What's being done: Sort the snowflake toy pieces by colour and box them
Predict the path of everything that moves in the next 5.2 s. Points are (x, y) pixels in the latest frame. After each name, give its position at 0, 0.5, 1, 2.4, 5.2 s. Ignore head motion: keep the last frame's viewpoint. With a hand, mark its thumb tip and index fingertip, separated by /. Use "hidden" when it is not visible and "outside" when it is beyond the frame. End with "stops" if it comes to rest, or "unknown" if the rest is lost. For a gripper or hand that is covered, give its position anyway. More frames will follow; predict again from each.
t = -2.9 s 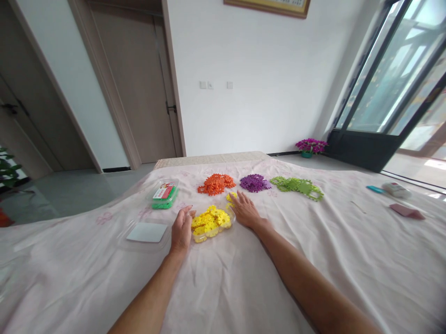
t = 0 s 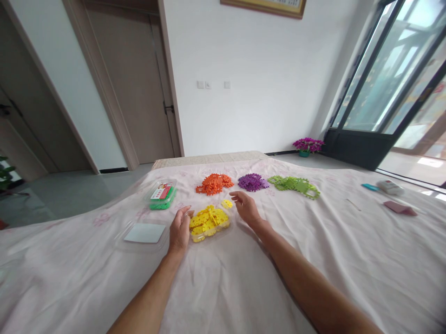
clear lid with label: (145, 234) (145, 234) (145, 234) hidden (212, 214)
right hand: (235, 202)/(228, 194) (228, 208)/(226, 211) (235, 194)/(230, 191) (235, 202)/(229, 206) (222, 197)/(224, 202)

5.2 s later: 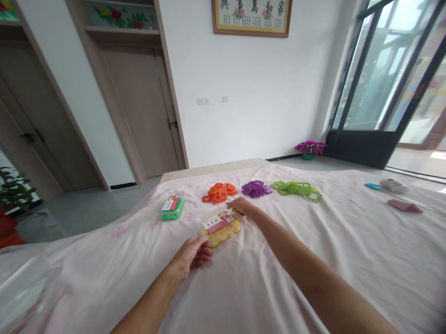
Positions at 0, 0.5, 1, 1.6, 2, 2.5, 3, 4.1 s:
clear box of yellow pieces: (222, 231) (222, 231) (217, 232) (154, 200) (168, 202) stops
clear lid with label: (219, 222) (218, 221) (214, 223) (152, 194) (165, 196) stops
clear plastic box: hidden hidden hidden hidden hidden hidden (20, 261) (199, 223)
right hand: (227, 205)/(229, 210) (226, 207)/(231, 209) (236, 208)/(234, 208) stops

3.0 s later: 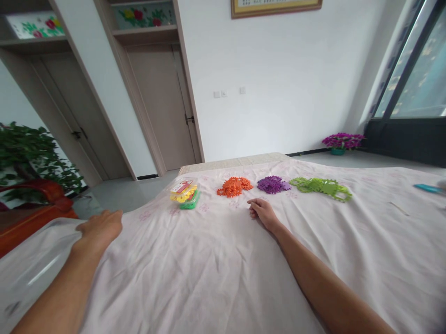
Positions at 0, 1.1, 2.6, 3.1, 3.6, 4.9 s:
clear plastic box: (78, 230) (213, 213) (217, 226) (219, 211) (227, 201) (227, 207)
pile of orange snowflake pieces: (235, 186) (235, 186) (235, 186) (235, 186) (233, 186) (242, 215)
left hand: (119, 221)/(120, 219) (230, 235)/(229, 242) (195, 222)/(195, 216) (197, 222)/(197, 216) (197, 222)/(197, 217) (202, 225)/(201, 220)
right hand: (250, 204)/(248, 204) (249, 205)/(247, 205) (239, 219)/(236, 218) (250, 212)/(236, 195) (257, 184)/(254, 166) (267, 200)/(248, 187)

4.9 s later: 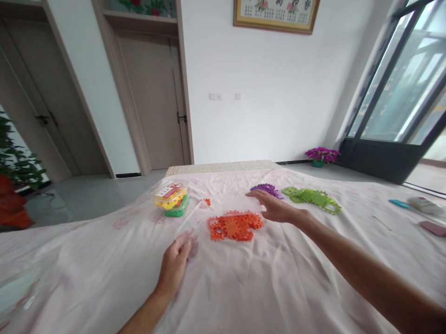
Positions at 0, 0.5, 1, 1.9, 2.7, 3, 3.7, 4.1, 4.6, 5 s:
clear plastic box: (222, 217) (195, 215) (227, 231) (210, 240) (210, 243) (220, 239) (220, 238) (220, 240) (217, 240) (216, 242)
pile of orange snowflake pieces: (236, 225) (234, 232) (247, 239) (263, 252) (277, 232) (282, 228) stops
orange square frame piece: hidden hidden hidden hidden hidden hidden hidden (253, 243) (250, 241) (253, 230)
left hand: (192, 240)/(191, 231) (176, 236)/(174, 228) (196, 242)/(195, 233) (143, 253)/(163, 241) (200, 227)/(201, 218) (201, 222)/(197, 213) (200, 226)/(197, 213) (213, 251)/(205, 216) (211, 258)/(212, 223) (202, 261)/(210, 223)
right hand: (265, 210)/(246, 195) (228, 198)/(213, 186) (275, 217)/(250, 205) (243, 218)/(236, 226) (244, 240)/(238, 229) (252, 233)/(246, 226) (253, 227)/(251, 223) (246, 253)/(247, 245) (249, 247)/(243, 241) (254, 237)/(247, 220)

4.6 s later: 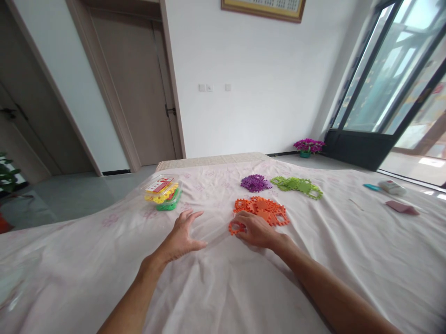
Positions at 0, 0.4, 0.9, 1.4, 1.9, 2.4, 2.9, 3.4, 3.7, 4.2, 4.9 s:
orange square frame piece: (238, 226) (241, 216) (222, 222) (215, 225) (215, 225) (215, 225) (215, 225) (215, 225) (215, 225) (206, 235) (199, 229)
orange snowflake piece: hidden hidden hidden hidden (239, 215) (238, 207) (236, 215) (237, 214) (237, 197) (220, 230) (213, 222)
left hand: (203, 246)/(203, 214) (194, 249)/(201, 214) (195, 251)/(204, 214) (195, 253)/(199, 214) (198, 249)/(201, 214) (198, 249)/(200, 214) (198, 249)/(200, 214) (203, 247)/(197, 207) (208, 247)/(201, 205) (213, 250)/(206, 205) (201, 237)/(197, 208)
right hand: (239, 233)/(234, 228) (243, 224)/(237, 209) (228, 219)/(225, 204) (238, 226)/(235, 211) (241, 214)/(237, 212) (241, 210)/(235, 203) (234, 217)/(233, 207) (237, 219)/(235, 213) (237, 205)/(235, 194) (220, 221)/(214, 214) (267, 224)/(261, 211)

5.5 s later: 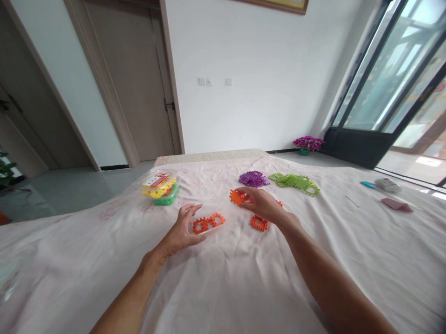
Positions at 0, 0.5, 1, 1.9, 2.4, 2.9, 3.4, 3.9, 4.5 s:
solid orange snowflake piece: (238, 197) (219, 215) (219, 215) (219, 215) hidden hidden hidden hidden hidden
orange snowflake piece: hidden hidden (259, 200) (246, 196) (219, 216) (219, 218) stops
orange snowflake piece: hidden hidden hidden hidden hidden hidden (246, 203) (239, 196) (205, 227)
left hand: (204, 236)/(202, 207) (205, 236)/(202, 208) (202, 232)/(200, 207) (204, 234)/(203, 210) (206, 234)/(203, 209) (206, 233)/(203, 209) (205, 234)/(203, 210) (207, 234)/(202, 206) (209, 237)/(208, 218)
right hand: (242, 204)/(237, 192) (241, 203)/(234, 196) (264, 206)/(259, 199) (251, 202)/(248, 192) (225, 214)/(222, 209) (230, 206)/(226, 205) (246, 210)/(246, 202) (236, 205)/(233, 188) (234, 201)/(228, 194)

